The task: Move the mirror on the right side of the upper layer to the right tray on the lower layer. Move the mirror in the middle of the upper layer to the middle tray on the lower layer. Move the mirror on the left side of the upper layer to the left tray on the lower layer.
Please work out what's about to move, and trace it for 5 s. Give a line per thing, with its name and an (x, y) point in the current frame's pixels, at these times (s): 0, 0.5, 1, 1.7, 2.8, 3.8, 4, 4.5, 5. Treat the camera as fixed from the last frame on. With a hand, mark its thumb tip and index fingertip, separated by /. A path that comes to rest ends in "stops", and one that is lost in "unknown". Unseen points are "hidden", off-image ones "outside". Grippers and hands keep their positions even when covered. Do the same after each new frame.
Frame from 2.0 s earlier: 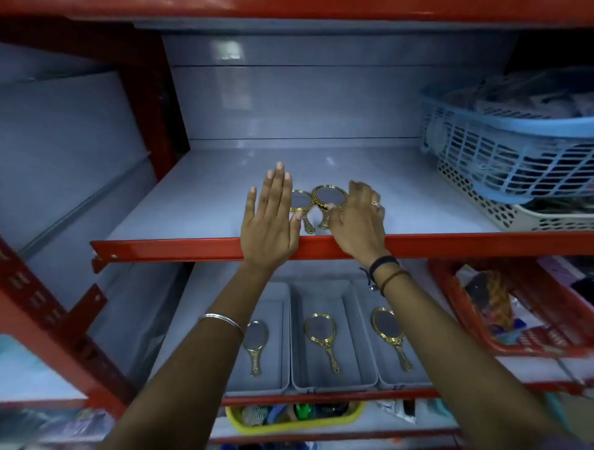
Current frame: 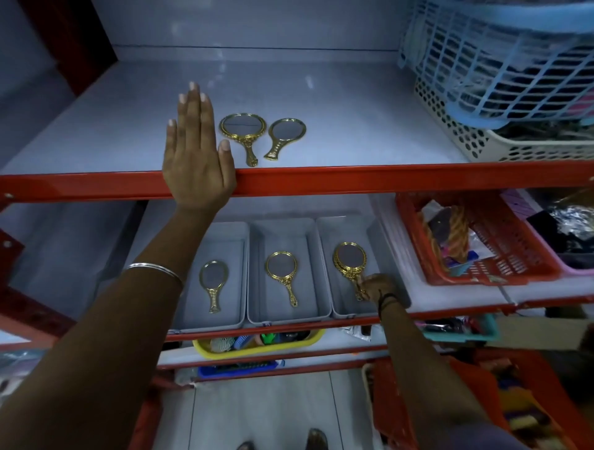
round gold hand mirror: (244, 133) (244, 133) (237, 130) (246, 105) (279, 272) stops
small oval gold hand mirror: (285, 135) (285, 135) (285, 135) (285, 135) (285, 135) (265, 129) (272, 127) (223, 165) (211, 271)
left hand: (221, 135)/(197, 93) (217, 135)/(192, 93) (188, 146)/(166, 104) (188, 148)/(166, 105) (190, 146)/(170, 105) (190, 150)/(176, 114) (190, 151)/(176, 114) (155, 160)/(136, 118) (158, 158)/(139, 120)
right hand: (362, 278)/(365, 287) (334, 235)/(333, 238) (239, 127)/(253, 134) (251, 150)/(251, 158) (284, 280)/(286, 289) (274, 134)/(275, 133) (280, 142)/(286, 132) (230, 203)/(229, 201) (209, 296)/(209, 297)

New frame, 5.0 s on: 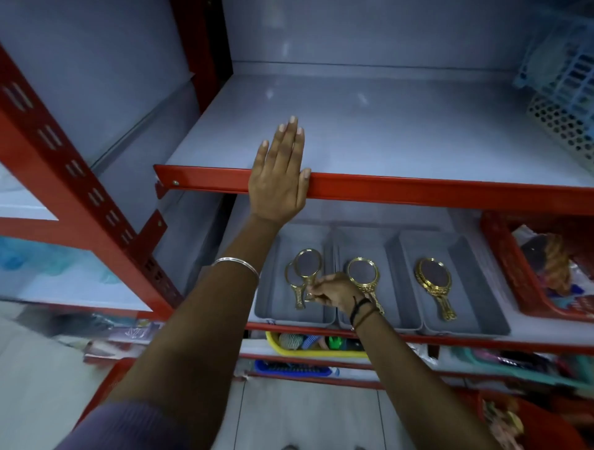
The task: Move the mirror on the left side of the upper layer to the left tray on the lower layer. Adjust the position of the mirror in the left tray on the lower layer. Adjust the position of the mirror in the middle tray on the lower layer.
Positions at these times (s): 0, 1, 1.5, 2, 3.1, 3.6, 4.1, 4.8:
small oval gold hand mirror: (308, 269) (299, 288) (298, 279) (298, 277) hidden (297, 279) stops
left hand: (304, 161)/(291, 126) (308, 231)/(312, 197) (286, 291)/(285, 293) (291, 295)/(291, 297) (313, 265)/(319, 266) (363, 299)/(360, 300) (359, 296)/(359, 299) (358, 294)/(363, 300)
right hand: (308, 292)/(308, 294) (314, 290)/(311, 293) (313, 291)/(306, 301) (306, 293)/(300, 294) (351, 274)/(350, 269) (381, 297)/(376, 303) (378, 302)/(370, 305) (378, 300)/(369, 298)

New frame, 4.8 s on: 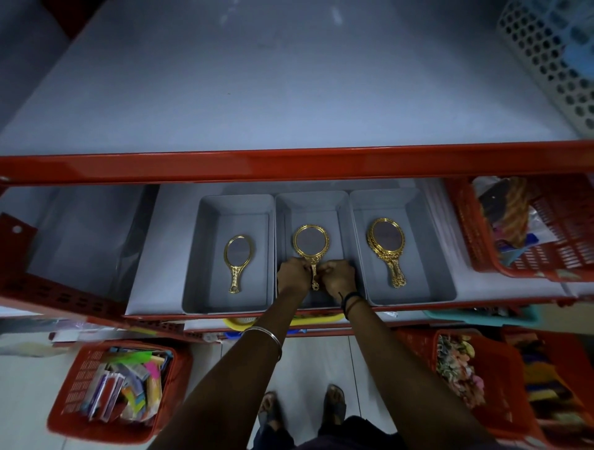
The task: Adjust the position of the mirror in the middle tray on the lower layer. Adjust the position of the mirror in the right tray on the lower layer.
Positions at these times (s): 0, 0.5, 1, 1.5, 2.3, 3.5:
left hand: (304, 269)/(310, 273) (304, 268)/(308, 270) (341, 247)/(349, 247) (383, 260)/(382, 261) (384, 266)/(379, 266) (384, 269)/(379, 271)
right hand: (323, 273)/(316, 272) (322, 270)/(315, 273) (367, 244)/(362, 241) (405, 262)/(399, 267) (402, 274)/(394, 268) (401, 271)/(393, 265)

